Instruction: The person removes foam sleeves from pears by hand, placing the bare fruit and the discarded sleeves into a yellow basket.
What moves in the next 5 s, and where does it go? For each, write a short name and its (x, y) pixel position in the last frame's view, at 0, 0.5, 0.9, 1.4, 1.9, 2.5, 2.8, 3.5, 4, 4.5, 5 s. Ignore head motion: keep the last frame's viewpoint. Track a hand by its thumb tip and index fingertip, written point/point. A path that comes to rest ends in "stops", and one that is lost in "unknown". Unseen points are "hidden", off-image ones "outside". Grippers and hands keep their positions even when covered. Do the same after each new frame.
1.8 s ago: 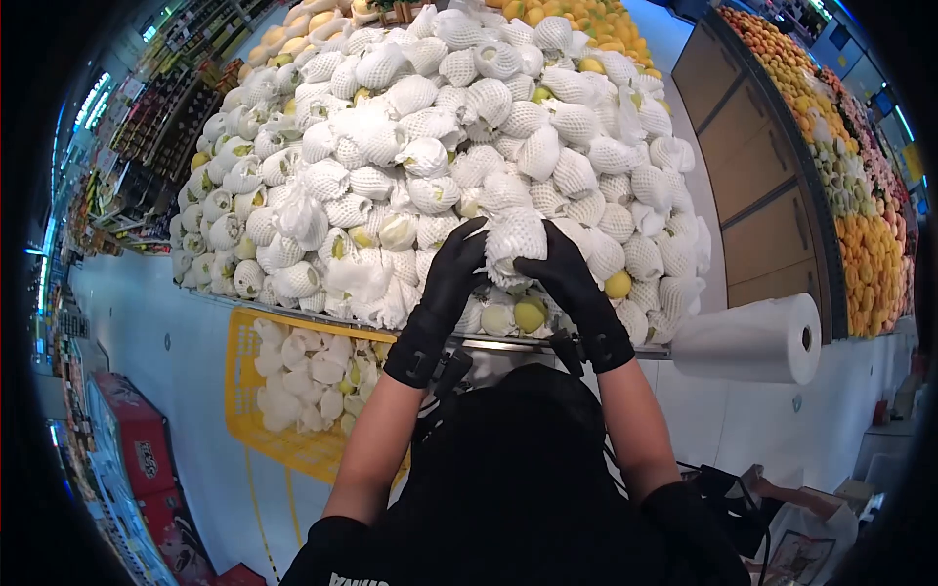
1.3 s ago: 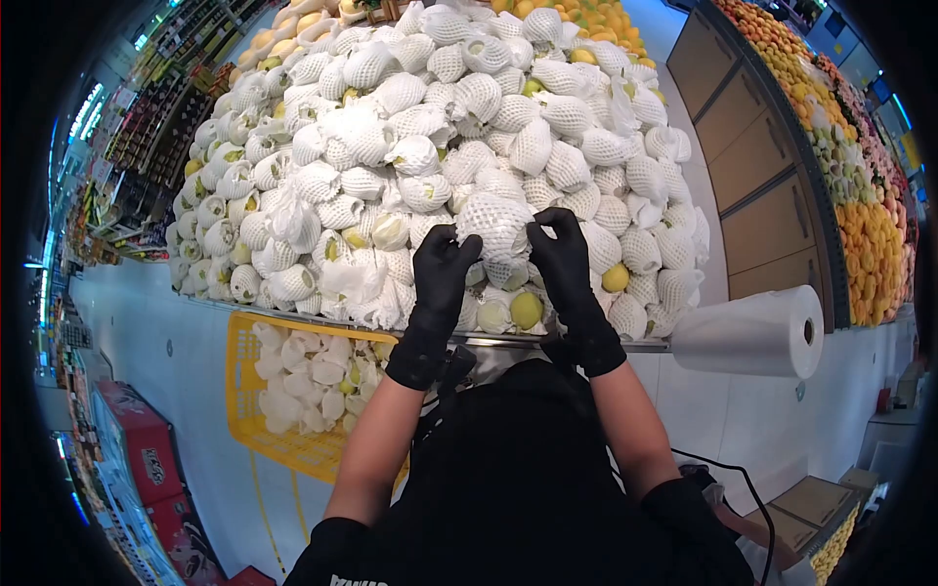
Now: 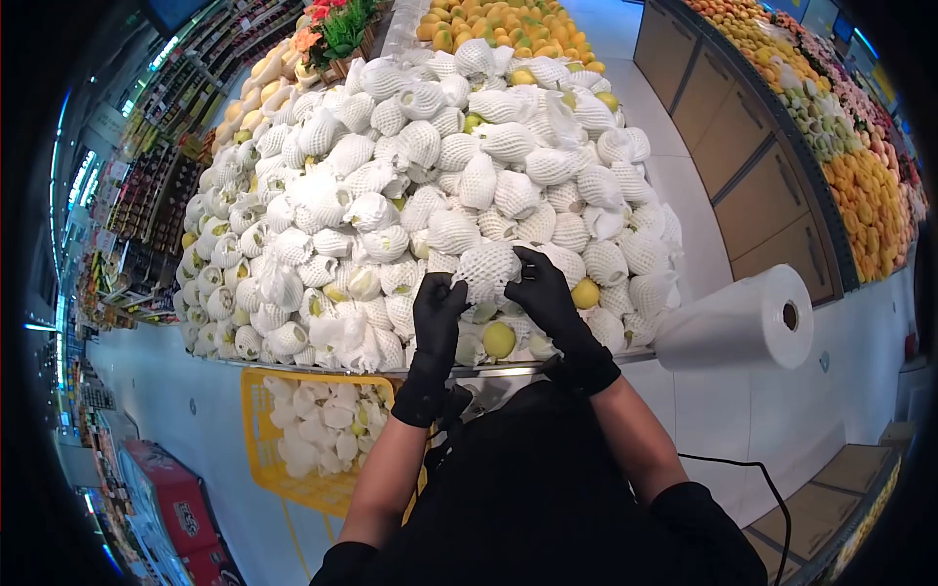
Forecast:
white foam net sleeve: (487, 271) (509, 278) (513, 267) (512, 277) (510, 282) (502, 284) (490, 285) (490, 301) (461, 323) (416, 389) (352, 455)
green pear in thin white paper: (490, 275) (515, 280) (522, 268) (521, 278) (527, 280) (549, 286) (557, 281) (537, 297) (530, 306) (472, 332) (369, 406)
left hand: (462, 285)/(458, 283) (492, 288)/(485, 292) (490, 283)/(487, 275) (503, 287)/(492, 292) (503, 289)/(487, 272) (481, 288)/(479, 281) (475, 293)/(469, 283) (491, 324)/(462, 289) (462, 343)/(442, 320) (402, 390)/(408, 378) (342, 464)/(342, 457)
right hand: (503, 289)/(513, 254) (527, 302)/(535, 262) (538, 290)/(546, 257) (537, 291)/(537, 269) (535, 294)/(537, 268) (568, 289)/(555, 265) (576, 281)/(560, 266) (551, 305)/(534, 283) (540, 316)/(528, 297) (481, 347)/(468, 325) (373, 417)/(368, 395)

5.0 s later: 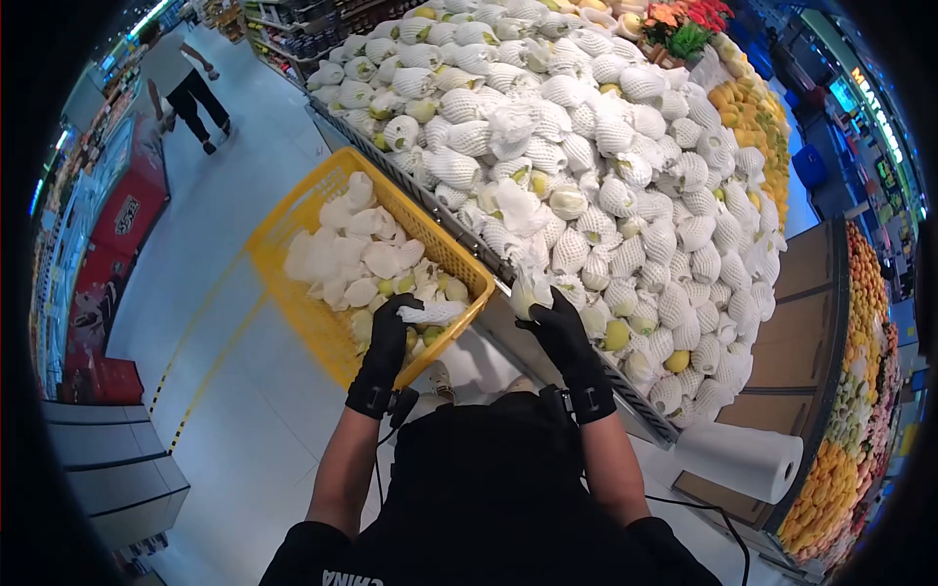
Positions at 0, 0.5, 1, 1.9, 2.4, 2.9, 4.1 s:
white foam net sleeve: (431, 314) (356, 311) (339, 316) (343, 306) (323, 302) (319, 306) hidden
green pear in thin white paper: (531, 294) (447, 294) (414, 284) (423, 277) (427, 271) (423, 275) (362, 280)
left hand: (410, 313)/(418, 307) (348, 320)/(350, 308) (339, 326)/(332, 316) (332, 308)/(332, 301) (319, 307)/(312, 302) (311, 306)/(296, 301) (373, 291)/(363, 275)
right hand: (536, 307)/(529, 285) (446, 308)/(449, 288) (416, 292)/(415, 278) (425, 277)/(426, 270) (429, 270)/(430, 264) (425, 275)/(426, 268) (377, 276)/(377, 272)

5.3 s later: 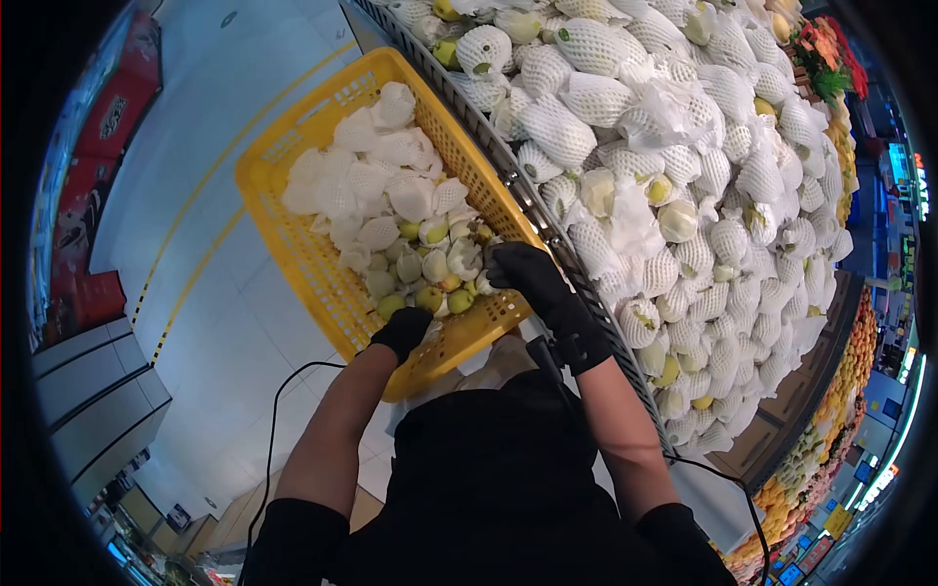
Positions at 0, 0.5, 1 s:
left hand: (425, 328)/(429, 320) (422, 313)/(420, 290) (426, 326)/(424, 311)
right hand: (503, 253)/(492, 254) (475, 262)/(468, 261) (532, 312)/(527, 307)

